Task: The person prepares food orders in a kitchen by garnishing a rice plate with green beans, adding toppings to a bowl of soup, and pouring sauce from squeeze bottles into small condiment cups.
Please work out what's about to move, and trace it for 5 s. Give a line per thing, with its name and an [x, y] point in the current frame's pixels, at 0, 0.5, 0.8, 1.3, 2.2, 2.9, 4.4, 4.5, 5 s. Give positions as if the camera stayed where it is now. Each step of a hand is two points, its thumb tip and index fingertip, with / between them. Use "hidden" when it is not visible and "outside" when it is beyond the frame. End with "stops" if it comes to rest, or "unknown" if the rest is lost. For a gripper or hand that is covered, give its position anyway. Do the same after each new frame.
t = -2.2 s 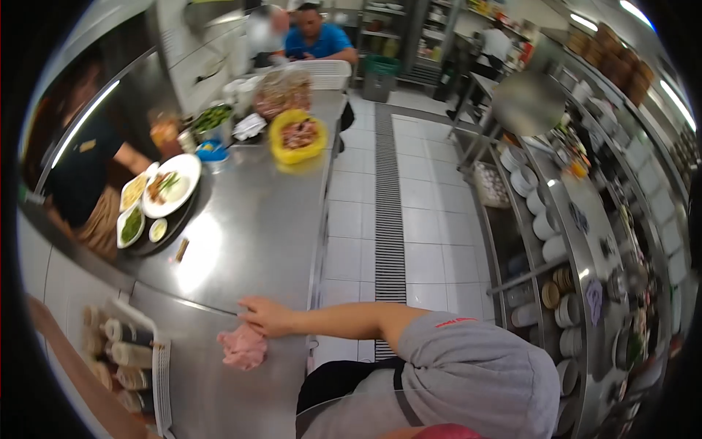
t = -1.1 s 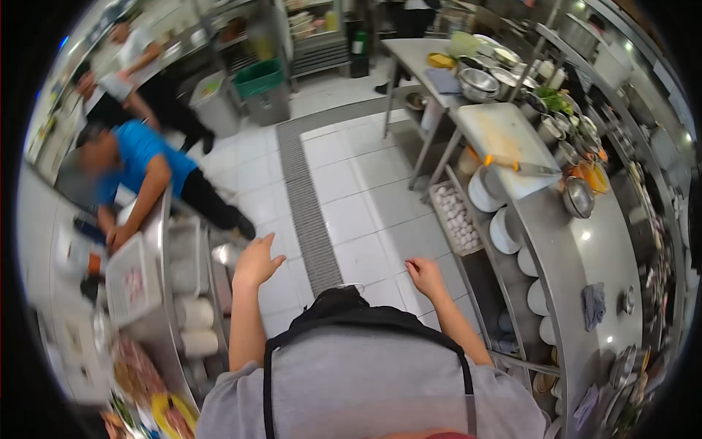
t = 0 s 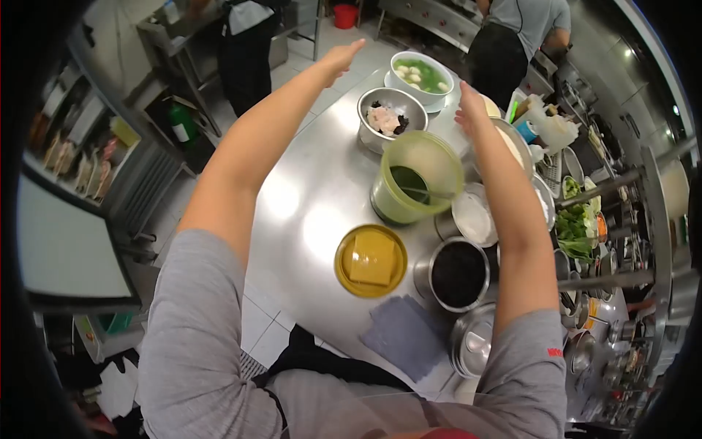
white bowl of fishball soup with underplate: [420, 78] [418, 78] [420, 79] [430, 59] [552, 313] outside hidden hidden hidden
left hand: [366, 38]/[353, 50] [397, 51]/[384, 64] [403, 50]/[407, 66] [410, 29]/[419, 45] [583, 259]/[569, 270] outside unknown
right hand: [462, 78]/[461, 90] [446, 83]/[451, 98] [447, 84]/[440, 93] [462, 63]/[454, 71] [603, 335]/[583, 313] outside unknown

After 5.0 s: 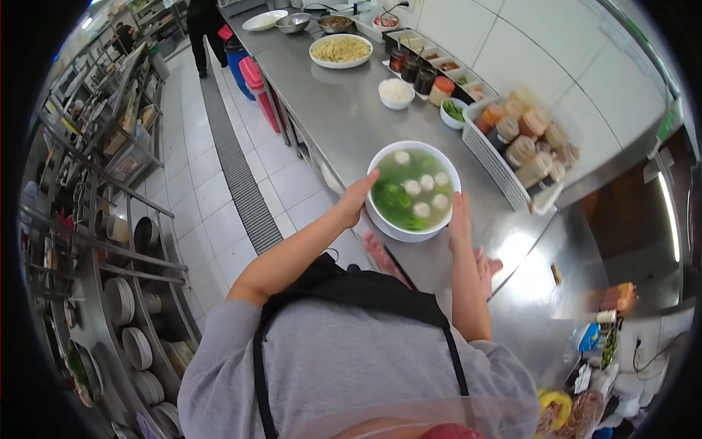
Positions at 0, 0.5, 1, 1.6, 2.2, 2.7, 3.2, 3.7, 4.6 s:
white bowl of fishball soup with underplate: [412, 190] [411, 137] stops
small metal garnish spoon: hidden hidden hidden hidden [466, 77] [444, 105] [448, 66] [455, 67] [468, 68]
left hand: [376, 167]/[386, 176] [386, 128]/[383, 141] [354, 91]/[353, 91] stops
right hand: [458, 191]/[452, 185] [451, 135]/[454, 138] [464, 79]/[468, 83] [471, 84]/[470, 87] [472, 78]/[472, 76] [454, 117]/[451, 109] [455, 66]/[461, 69] [452, 54]/[457, 58] [459, 63]/[458, 64]

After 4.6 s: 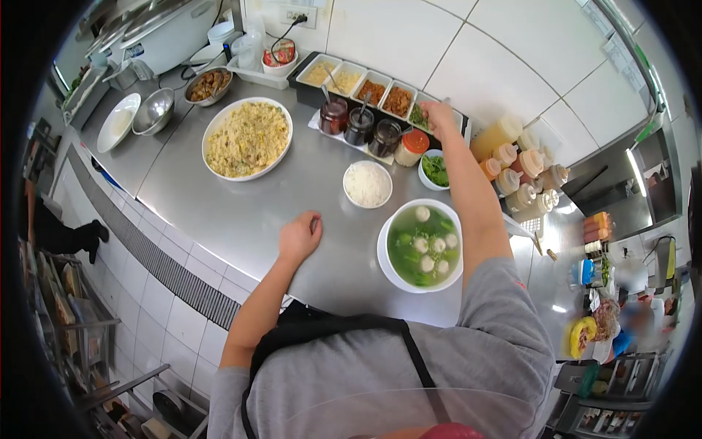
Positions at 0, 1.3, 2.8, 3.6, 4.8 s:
wooden clothespin with dark markings: [552, 255] [552, 255] [548, 251] [557, 245] [293, 286]
left hand: [318, 219]/[316, 216] [356, 213]/[346, 204] [527, 227]/[534, 216] [505, 323]/[515, 302] [290, 310]/[290, 308]
right hand: [422, 101]/[419, 101] [441, 113]/[440, 111] [557, 256]/[561, 251] [579, 264]/[578, 255] [401, 343]/[394, 331]

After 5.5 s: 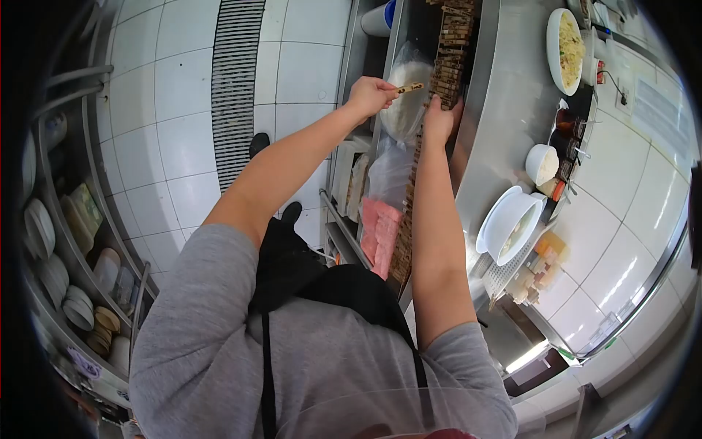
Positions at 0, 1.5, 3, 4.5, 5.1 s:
white bowl of fishball soup with underplate: [513, 226] [513, 226] [459, 320] [453, 325] [453, 325]
crumpled pink cloth: [436, 310] [436, 310] hidden [440, 305] [441, 280]
left hand: [398, 91]/[397, 90] [518, 165]/[522, 155] [480, 303]/[475, 304] [449, 220]/[452, 212] [387, 209]/[392, 211]
right hand: [437, 93]/[462, 97] [450, 262]/[455, 259] [466, 336]/[461, 326] [437, 307]/[448, 304] [434, 280]/[448, 277]

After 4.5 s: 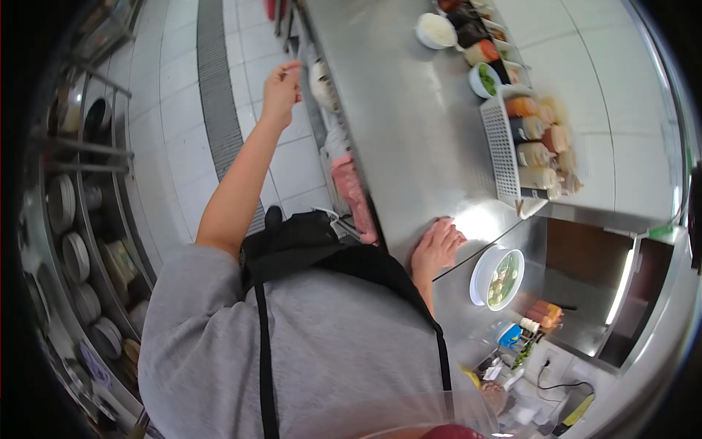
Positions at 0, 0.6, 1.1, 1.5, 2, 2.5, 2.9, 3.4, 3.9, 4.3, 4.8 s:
white bowl of fishball soup with underplate: [499, 278] [499, 278] [499, 278] [499, 278] [499, 278] [499, 276] [507, 279] [518, 277] stops
wooden clothespin: hidden hidden hidden [355, 179] [450, 294] [491, 289] [511, 294] [524, 279] [535, 263] stops
crumpled pink cloth: [448, 236] [404, 185] [408, 186] [408, 189] [421, 206] stops
left hand: [301, 68]/[306, 66] [348, 165]/[357, 167] [360, 175]/[364, 171] [338, 172]/[339, 166] [451, 300]/[468, 281] [478, 269]/[478, 254] [480, 277]/[487, 264] [480, 281]/[484, 273] [470, 229]/[460, 225] stops
right hand: [432, 229]/[445, 219] [390, 178]/[408, 171] [392, 179]/[408, 171] [393, 183]/[416, 173] [456, 307]/[469, 301] [505, 302]/[502, 300] [494, 306]/[496, 301] [518, 292]/[519, 288] [523, 318]/[519, 316] [549, 380]/[547, 381] [511, 371]/[511, 370]

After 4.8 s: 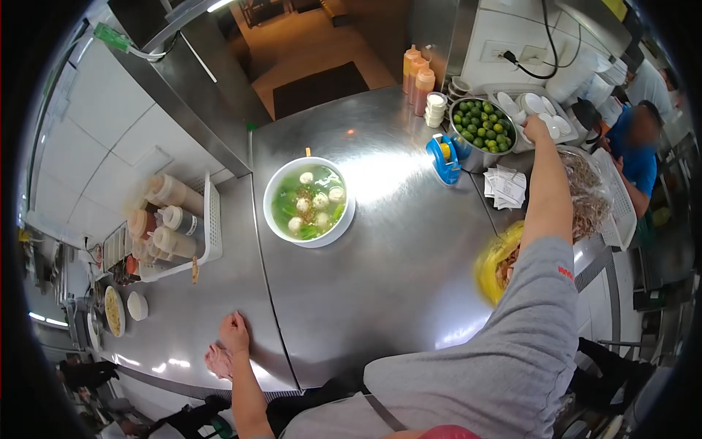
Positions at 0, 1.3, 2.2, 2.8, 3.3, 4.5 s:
small white condiment cup: hidden hidden [362, 318] [261, 327] [260, 311] [249, 300]
small white condiment cup: hidden hidden [366, 317] [282, 310] [292, 303] [275, 318]
left hand: [235, 310]/[236, 321] [233, 315]/[234, 322] [320, 320]/[333, 313] [252, 332]/[240, 319] [286, 312]/[268, 299] [266, 313]/[267, 302]
right hand: [525, 125]/[524, 123] [512, 113]/[516, 116] [391, 314]/[384, 309] [290, 326]/[281, 326] [496, 67]/[499, 62] [518, 117]/[518, 114]

